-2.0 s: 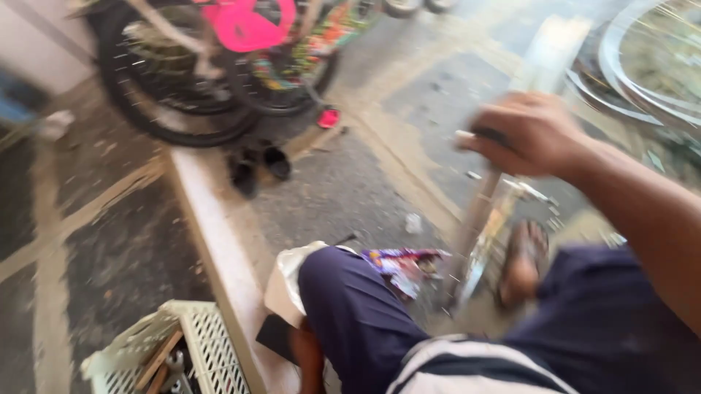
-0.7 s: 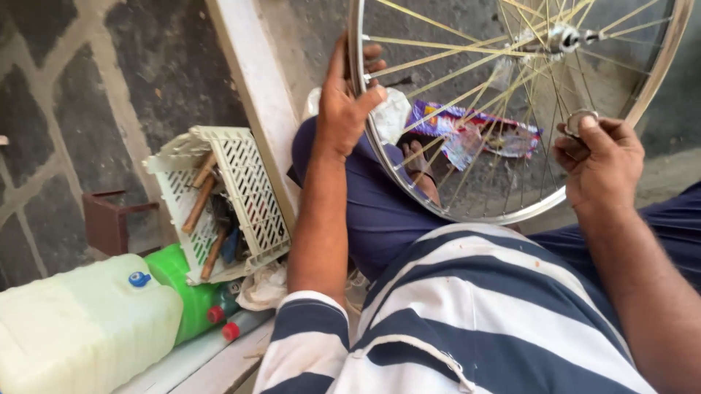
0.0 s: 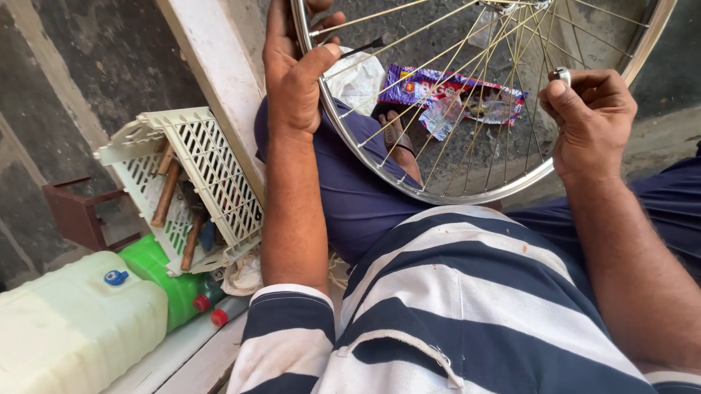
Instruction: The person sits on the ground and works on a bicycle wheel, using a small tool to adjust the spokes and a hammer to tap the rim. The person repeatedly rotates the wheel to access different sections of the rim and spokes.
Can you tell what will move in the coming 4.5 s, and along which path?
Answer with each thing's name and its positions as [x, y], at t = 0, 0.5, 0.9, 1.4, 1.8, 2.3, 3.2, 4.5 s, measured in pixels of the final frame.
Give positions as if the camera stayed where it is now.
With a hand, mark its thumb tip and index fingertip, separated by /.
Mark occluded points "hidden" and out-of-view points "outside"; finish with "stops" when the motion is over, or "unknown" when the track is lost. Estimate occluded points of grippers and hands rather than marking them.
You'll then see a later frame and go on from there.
silver spoked bicycle wheel: [498, 11] [508, 7] [510, 8] [520, 18] [531, 27] [533, 29] [522, 41] hidden
small round metal spoke wrench: [561, 78] [435, 148] [409, 138] [412, 172] [410, 171] [404, 166] [405, 170] [414, 155]
left hand: [330, 51]/outside [353, 8]/outside outside outside outside outside outside unknown
right hand: [556, 83]/[569, 87] [435, 168]/[436, 150] [418, 156]/[409, 141] [416, 180]/[412, 172] [414, 188]/[406, 171] [409, 179]/[414, 172] [426, 192]/[416, 179] [430, 175]/[420, 164]

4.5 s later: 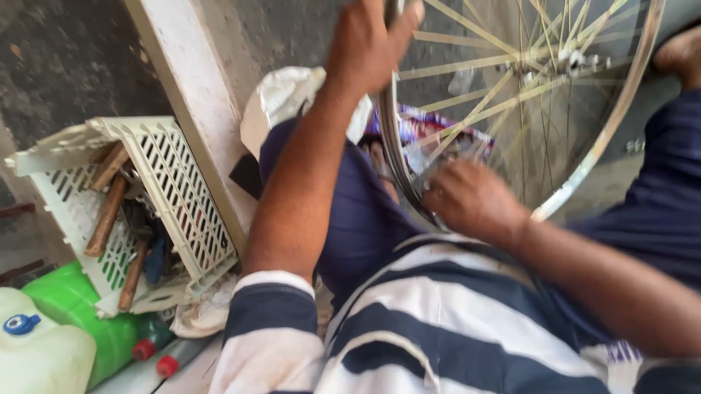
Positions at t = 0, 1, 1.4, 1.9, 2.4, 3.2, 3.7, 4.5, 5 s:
silver spoked bicycle wheel: hidden [570, 76] [568, 76] [568, 81] [563, 83] [577, 89] [576, 88] [564, 95] [553, 107]
small round metal spoke wrench: [425, 188] [418, 137] [414, 136] [405, 126] [411, 142] [416, 139] [415, 139] [493, 161] [539, 210]
right hand: [439, 209]/[431, 198] [428, 149]/[422, 136] [417, 145]/[415, 127] [400, 122]/[404, 137] [410, 160]/[408, 127] [408, 128]/[411, 138] [413, 154]/[413, 131] [488, 165]/[494, 154] [533, 213]/[537, 205]

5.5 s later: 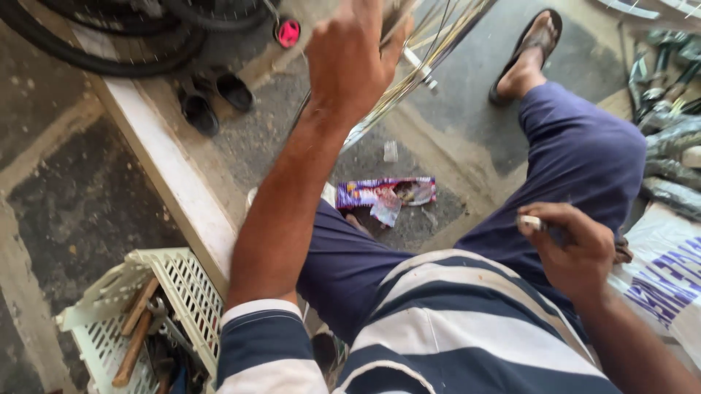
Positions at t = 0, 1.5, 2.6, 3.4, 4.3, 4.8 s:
silver spoked bicycle wheel: [403, 55] [358, 20] [401, 25] [399, 31] [413, 83] [412, 84]
small round metal spoke wrench: [530, 222] [421, 10] [410, 5] [420, 18] [419, 53] [383, 120]
left hand: [403, 24]/outside [322, 144]/[272, 68] [385, 170]/[332, 106] [380, 172]/[365, 114] [286, 34]/[271, 25] [297, 30]/[288, 35]
right hand: [527, 223]/[533, 215] [415, 13]/[415, 13] [407, 9]/[408, 10] [416, 16]/[412, 24] [413, 55]/[419, 55] [382, 124]/[379, 116]

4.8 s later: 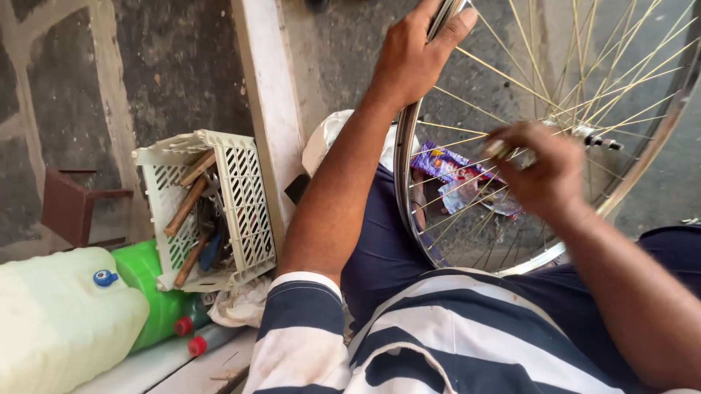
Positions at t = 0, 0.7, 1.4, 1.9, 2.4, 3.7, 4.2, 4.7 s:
silver spoked bicycle wheel: [553, 129] [546, 121] [569, 99] [563, 94] [556, 102] [550, 103] [562, 109] [563, 111]
small round metal spoke wrench: [498, 149] [436, 174] [432, 164] [432, 164] [425, 164] [439, 167] [433, 169] [432, 176]
left hand: [469, 17]/[453, 11] [458, 21]/[446, 23] [458, 83]/[454, 57] [461, 265]/[459, 229] [404, 302]/[409, 253] [492, 61]/outside [469, 24]/[442, 3] [466, 31]/[443, 11]
right hand: [495, 151]/[497, 143] [440, 192]/[432, 169] [434, 179]/[434, 160] [431, 178]/[432, 157] [428, 183]/[428, 159] [444, 178]/[437, 157] [434, 188]/[439, 173] [432, 183]/[440, 173]

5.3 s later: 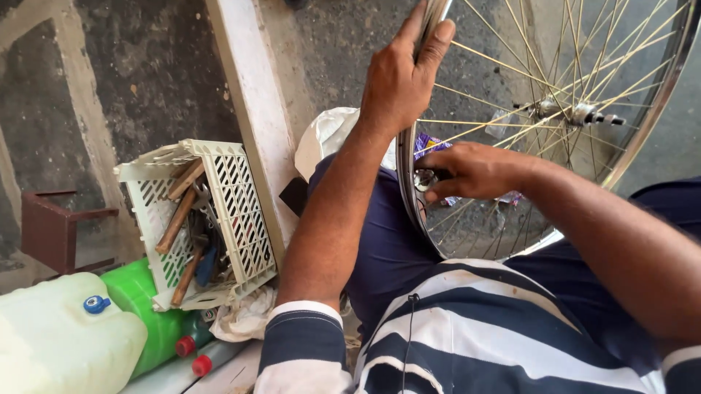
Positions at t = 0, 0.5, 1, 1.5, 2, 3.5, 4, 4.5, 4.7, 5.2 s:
silver spoked bicycle wheel: [550, 111] [551, 115] [561, 113] [548, 113] [550, 112] [561, 106] [564, 109] [565, 100] [560, 107] [543, 131]
small round metal spoke wrench: [424, 178] [422, 181] [423, 185] [423, 186] [419, 185] [429, 178] [433, 176] [457, 176] [468, 176] [438, 189]
left hand: [444, 32]/[423, 0] [438, 30]/[422, 1] [447, 31]/[437, 12] [435, 32]/[429, 11] [435, 33]/[429, 8] [448, 76]/[410, 31] [441, 118]/[404, 69] [438, 104]/[403, 57] [437, 82]/[404, 30] [431, 50]/[408, 6]
right hand: [426, 199]/[424, 177] [429, 197]/[427, 181] [420, 193]/[425, 178] [426, 197]/[424, 175] [418, 191]/[424, 177] [438, 194]/[437, 186] [433, 193]/[429, 183] [432, 195]/[433, 191] [454, 183]/[457, 173] [441, 196]/[435, 174]

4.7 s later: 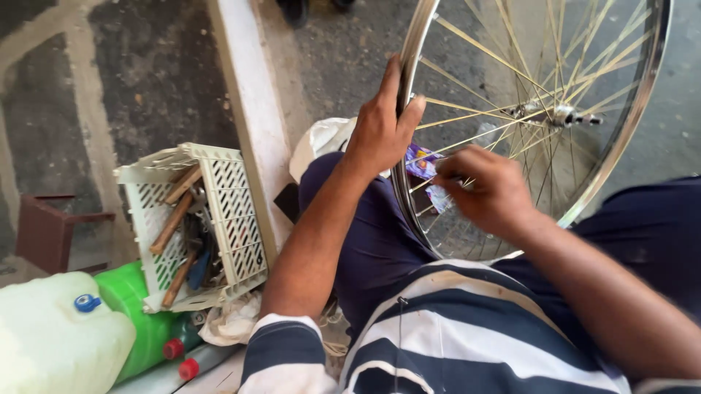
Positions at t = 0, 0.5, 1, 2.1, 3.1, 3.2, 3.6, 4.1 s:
silver spoked bicycle wheel: [537, 113] [524, 135] [525, 127] [525, 103] [507, 114] [507, 112] [507, 106] [502, 108]
small round metal spoke wrench: [451, 178] [426, 192] [401, 188] [428, 155] [394, 180] [395, 174] [397, 179] [405, 185]
left hand: [422, 91]/[391, 44] [415, 62]/[394, 23] [422, 52]/[405, 13] [403, 102]/[379, 49] [399, 57]/[391, 8] stops
right hand: [438, 185]/[441, 175] [429, 198]/[424, 178] [407, 189]/[400, 175] [427, 170]/[430, 163] [397, 184]/[404, 179] [396, 187]/[402, 177] [400, 191]/[399, 178] [405, 187]/[411, 181]

